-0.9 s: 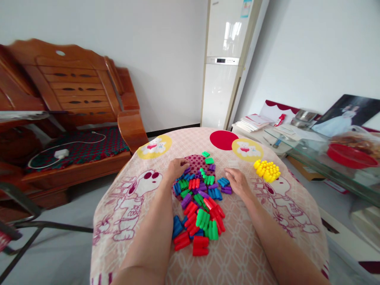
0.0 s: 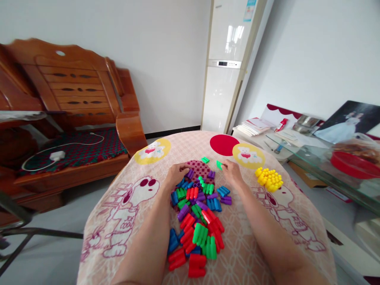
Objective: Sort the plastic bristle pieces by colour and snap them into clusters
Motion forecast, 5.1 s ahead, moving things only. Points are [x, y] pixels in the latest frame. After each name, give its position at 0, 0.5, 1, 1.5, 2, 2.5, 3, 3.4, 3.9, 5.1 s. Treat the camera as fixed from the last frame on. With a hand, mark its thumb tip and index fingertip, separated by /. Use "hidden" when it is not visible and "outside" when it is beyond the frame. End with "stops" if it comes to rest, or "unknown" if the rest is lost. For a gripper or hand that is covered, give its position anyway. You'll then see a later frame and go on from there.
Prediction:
green bristle piece: [219, 165] [226, 166] [233, 167] [233, 167] [233, 167] [233, 167] [233, 167] [233, 167] hidden hidden
green bristle piece: [202, 182] [202, 182] [204, 178] [230, 165] [230, 166] [230, 166] [230, 166] [230, 166] hidden hidden
green bristle piece: [209, 188] [209, 188] [209, 188] [209, 188] [209, 189] [208, 186] [210, 175] [238, 158] hidden hidden
left hand: [187, 170]/[191, 169] [193, 165]/[193, 163] [191, 165]/[190, 163] [192, 166]/[191, 164] [191, 165]/[190, 164] [189, 166]/[189, 164] [188, 167]/[188, 165] [187, 166]/[187, 164] [179, 166]/[180, 164] [179, 165]/[178, 164]
right hand: [219, 167]/[216, 167] [227, 168]/[223, 164] [210, 176]/[205, 176] [232, 165]/[231, 168] [210, 186]/[210, 186] [211, 188]/[208, 188] [214, 174]/[214, 179] [240, 160]/[239, 161] [237, 162]/[236, 161] [186, 213]/[177, 214]

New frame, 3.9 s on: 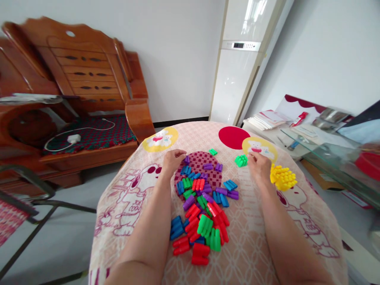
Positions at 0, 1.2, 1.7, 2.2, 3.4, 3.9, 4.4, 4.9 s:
green bristle piece: [187, 183] [187, 183] [187, 183] [187, 180] [217, 164] [250, 158] hidden hidden
right hand: [246, 156]/[245, 155] [190, 203]/[182, 203] [191, 191]/[186, 178] [189, 198]/[189, 191] [222, 164]/[220, 161] [254, 157]/[255, 158] [253, 156]/[251, 158] [220, 153]/[217, 151]

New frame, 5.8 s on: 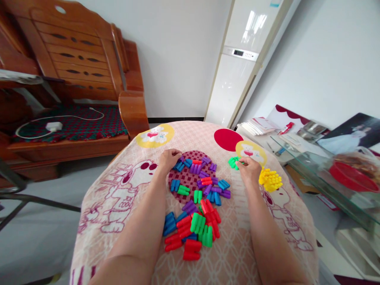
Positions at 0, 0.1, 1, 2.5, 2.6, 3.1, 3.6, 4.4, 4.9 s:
green bristle piece: [183, 191] [183, 191] [183, 190] [240, 163] hidden hidden hidden hidden hidden
green bristle piece: [198, 196] [198, 196] [198, 196] [198, 196] [198, 196] [197, 195] [208, 171] hidden hidden
right hand: [238, 161]/[238, 161] [240, 162]/[240, 162] [186, 190]/[183, 188] [243, 165]/[241, 161] [236, 165]/[233, 162] [201, 198]/[196, 200] [210, 172]/[204, 167] [218, 176]/[215, 176] [199, 271]/[188, 282]

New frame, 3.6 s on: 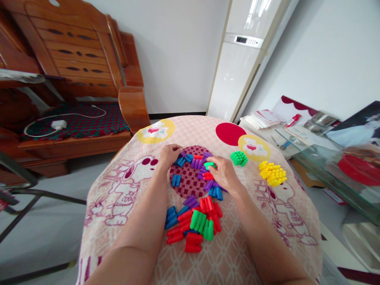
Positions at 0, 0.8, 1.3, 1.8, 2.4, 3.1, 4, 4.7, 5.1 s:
green bristle piece: [208, 229] [208, 229] [208, 229] [208, 229] [203, 171] hidden hidden hidden hidden
green bristle piece: [198, 221] [198, 221] [198, 221] [198, 221] [201, 194] [202, 173] [235, 158] hidden hidden
green bristle piece: hidden hidden hidden [202, 185] [202, 185] [202, 185] [202, 185] [201, 179] [208, 166]
red bristle piece: [194, 243] [194, 243] [192, 238] [206, 236] [224, 234] stops
left hand: [181, 150]/[182, 150] [181, 150]/[182, 150] [181, 150]/[183, 150] [181, 151]/[183, 150] [181, 150]/[183, 150] [181, 149]/[182, 149] [181, 150]/[183, 150] [183, 161]/[183, 160] [183, 156]/[184, 155]
right hand: [211, 167]/[205, 162] [219, 171]/[216, 171] [199, 263]/[189, 273] unknown

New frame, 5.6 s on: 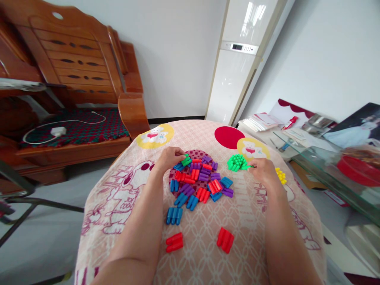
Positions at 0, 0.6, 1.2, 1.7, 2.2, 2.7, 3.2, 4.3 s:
green bristle piece: [186, 161] [190, 158] [216, 167] [237, 169] [240, 168] hidden hidden hidden
red bristle piece: [215, 186] [215, 186] [215, 186] [215, 186] [215, 186] [215, 186] [195, 201] [246, 183]
left hand: [184, 157]/[185, 157] [188, 156]/[188, 154] [213, 167]/[215, 164] [205, 158]/[207, 156] [187, 148]/[186, 147] [181, 151]/[181, 150] [181, 153]/[182, 153] [186, 144]/[187, 141]
right hand: [250, 168]/[246, 166] [249, 163]/[246, 163] [223, 169]/[220, 167] [244, 172]/[239, 172] [244, 164]/[241, 167] [208, 180]/[210, 188] [196, 206]/[195, 201] [243, 185]/[246, 188]

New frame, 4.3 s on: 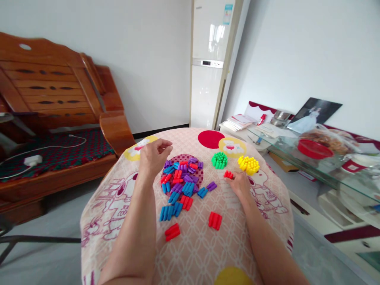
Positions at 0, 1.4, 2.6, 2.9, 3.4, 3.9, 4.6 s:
red bristle piece: [215, 221] [215, 221] [215, 221] [215, 221] [215, 221] [219, 218] [224, 178]
red bristle piece: hidden [220, 183] [225, 179] [225, 177] [225, 178] [225, 178] hidden
left hand: [170, 149]/[171, 146] [219, 184]/[224, 183] [221, 179]/[227, 177] [221, 178]/[226, 175] [219, 176]/[222, 171] [217, 227]/[219, 213] [223, 183]/[223, 179]
right hand: [227, 177]/[231, 179] [233, 169]/[231, 175] stops

